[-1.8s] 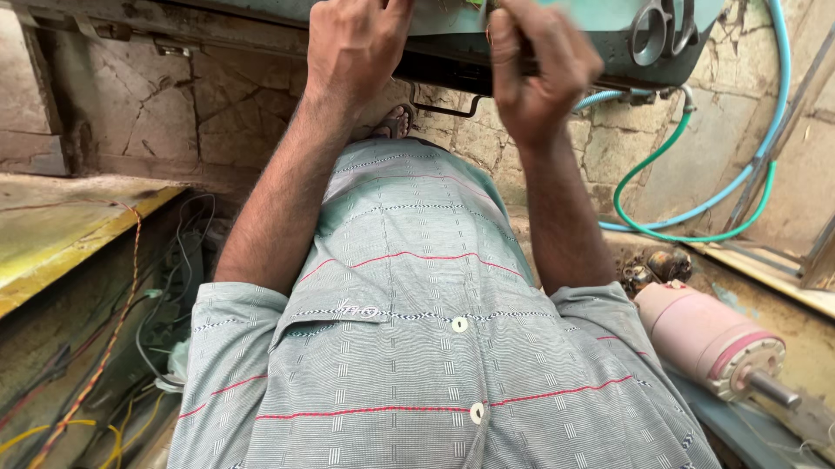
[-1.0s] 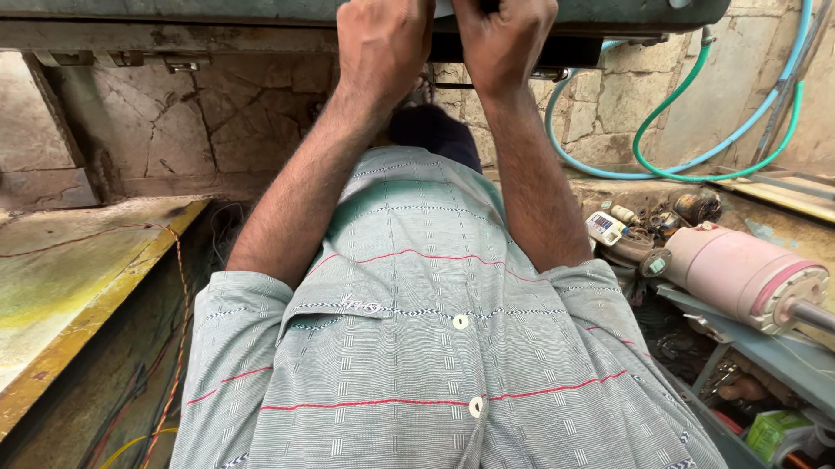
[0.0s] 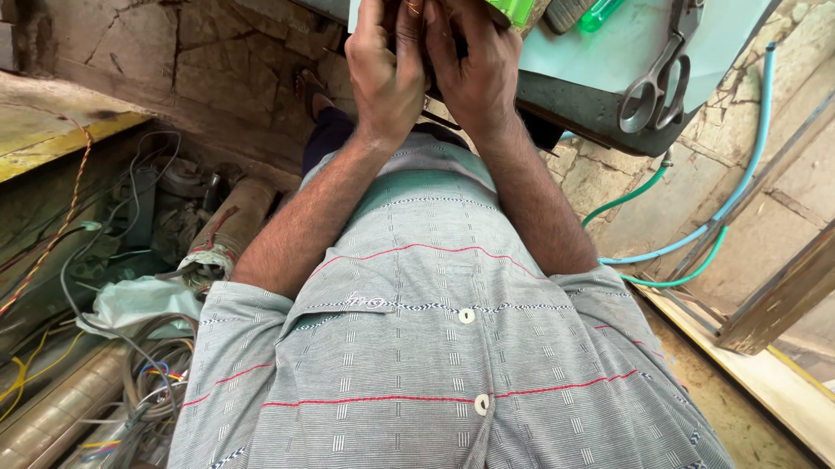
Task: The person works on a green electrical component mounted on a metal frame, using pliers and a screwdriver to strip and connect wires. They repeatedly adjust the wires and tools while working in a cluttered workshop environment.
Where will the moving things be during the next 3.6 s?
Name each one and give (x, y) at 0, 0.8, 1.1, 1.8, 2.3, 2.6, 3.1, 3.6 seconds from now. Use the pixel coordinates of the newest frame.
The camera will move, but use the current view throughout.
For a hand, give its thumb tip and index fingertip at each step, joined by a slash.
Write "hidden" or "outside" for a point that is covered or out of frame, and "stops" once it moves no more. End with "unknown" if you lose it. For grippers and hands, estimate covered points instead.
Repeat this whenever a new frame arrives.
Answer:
green electrical component with copper windings: (517, 10) (531, 22) (529, 25) hidden hidden hidden hidden hidden
left hand: (414, 8)/(415, 2) (418, 2)/outside (420, 13)/(418, 14) outside/(425, 33) (426, 7)/(429, 32) (436, 8)/(442, 32) (489, 31)/(484, 31) (515, 47)/(523, 32)
right hand: (427, 9)/outside (447, 14)/(454, 11) (452, 14)/(456, 9) (453, 22)/(445, 17) (454, 12)/(462, 29) (466, 11)/(476, 21) (530, 40)/(540, 35) (582, 66)/(596, 53)

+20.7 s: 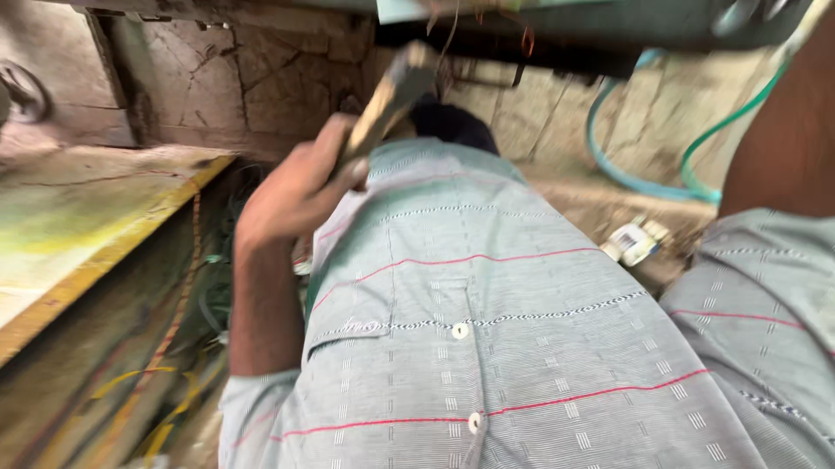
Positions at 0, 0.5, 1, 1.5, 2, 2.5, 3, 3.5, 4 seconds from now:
worn wooden stick: (385, 107) hidden hidden hidden hidden (495, 55) (487, 66) (501, 74) (511, 61)
dark metal rod: hidden (607, 147) (533, 82) (615, 109) (588, 97) (606, 94) (608, 85) (612, 110) (603, 85)
left hand: (370, 162)/(366, 136) (406, 32)/(407, 69) (437, 14)/(434, 45) (435, 12)/(449, 32) outside/(426, 20) outside/(507, 28) (494, 31)/(500, 57) (508, 33)/(514, 70) (500, 34)/(498, 72)

